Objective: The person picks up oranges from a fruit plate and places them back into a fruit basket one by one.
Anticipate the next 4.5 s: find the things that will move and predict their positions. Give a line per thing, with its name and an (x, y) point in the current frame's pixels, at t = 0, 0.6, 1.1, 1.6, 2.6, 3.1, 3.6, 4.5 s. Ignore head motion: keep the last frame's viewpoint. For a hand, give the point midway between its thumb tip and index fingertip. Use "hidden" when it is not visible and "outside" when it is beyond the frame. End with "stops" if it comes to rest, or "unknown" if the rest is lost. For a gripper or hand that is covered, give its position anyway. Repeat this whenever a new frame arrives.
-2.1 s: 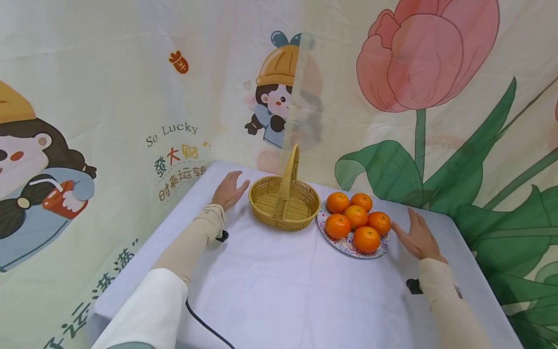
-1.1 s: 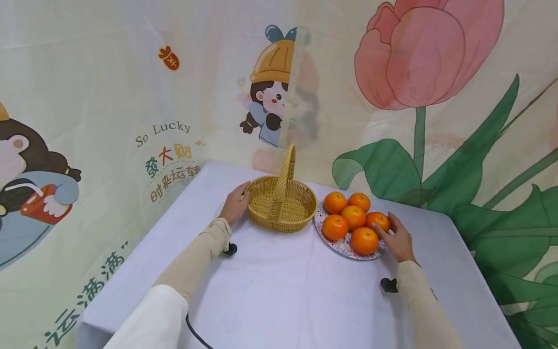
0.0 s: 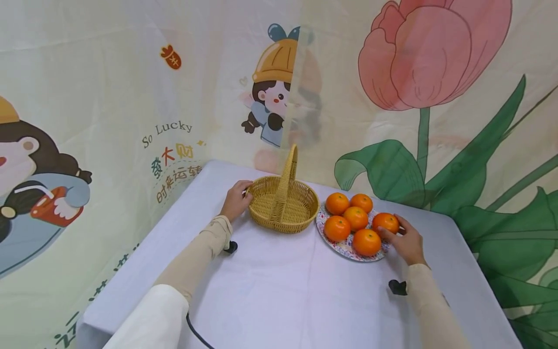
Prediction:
orange: (385, 225) (369, 198) (328, 181) (295, 182) (273, 190) stops
right hand: (389, 221) (372, 195) (329, 176) (292, 179) (272, 187) (272, 189) (273, 187) (328, 180)

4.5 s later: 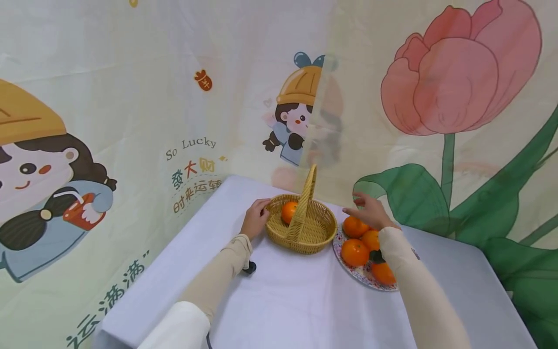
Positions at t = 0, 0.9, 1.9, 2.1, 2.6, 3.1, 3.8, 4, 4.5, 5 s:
orange: (385, 271) (385, 271) (385, 271) (385, 271) (386, 268) (385, 268) (386, 258) (378, 248) (348, 225) (327, 216)
right hand: (346, 202) (383, 223) (390, 230) (392, 239) (386, 258) (384, 264) (385, 253) (377, 243) (346, 222) (324, 213)

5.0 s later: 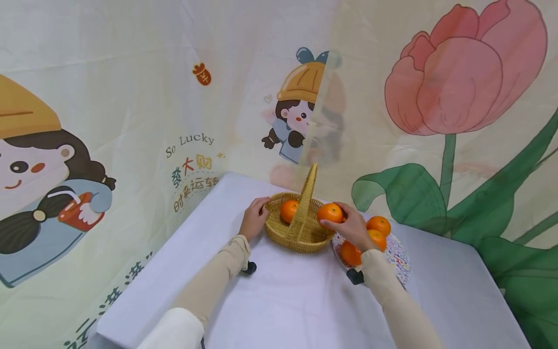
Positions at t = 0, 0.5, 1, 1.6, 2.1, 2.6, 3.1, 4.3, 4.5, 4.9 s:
orange: (330, 215) (322, 213) (317, 213) (315, 215) (312, 218) (313, 218) (318, 221) stops
right hand: (326, 212) (318, 211) (312, 212) (310, 214) (308, 216) (308, 217) (322, 213) (374, 231) (375, 234) (377, 238)

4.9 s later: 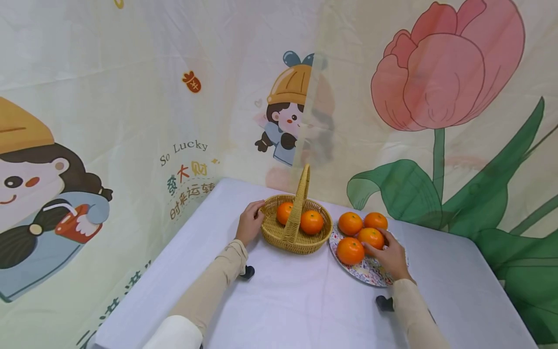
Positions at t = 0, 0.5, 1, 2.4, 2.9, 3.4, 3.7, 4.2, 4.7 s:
orange: (371, 240) (371, 236) (360, 221) (295, 218) (287, 220) (286, 222) (284, 223) (280, 224) (280, 226)
right hand: (371, 236) (372, 232) (359, 217) (290, 215) (285, 222) (284, 224) (281, 221) stops

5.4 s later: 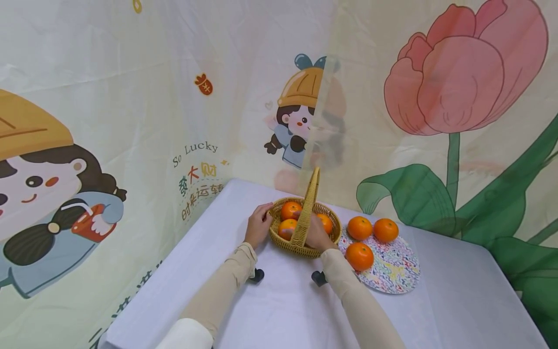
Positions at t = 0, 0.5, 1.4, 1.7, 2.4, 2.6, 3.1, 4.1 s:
orange: (359, 257) (359, 257) (359, 257) (359, 257) (359, 257) (359, 255) (358, 254) (361, 239)
right hand: (288, 222) (301, 213) (340, 221) (348, 231) (352, 242) (350, 246) (350, 248) (353, 235)

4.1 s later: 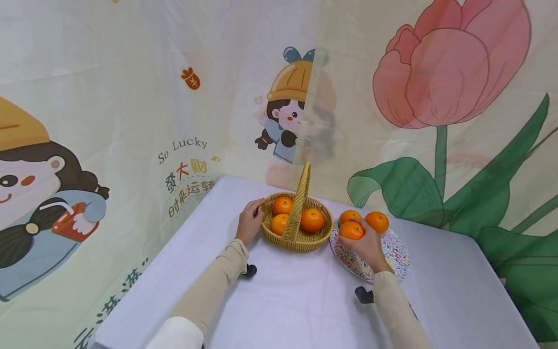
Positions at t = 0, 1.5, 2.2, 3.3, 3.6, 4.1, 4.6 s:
orange: (351, 233) (313, 224) (311, 224) (306, 227) stops
right hand: (343, 229) (303, 221) (304, 221) (301, 226) stops

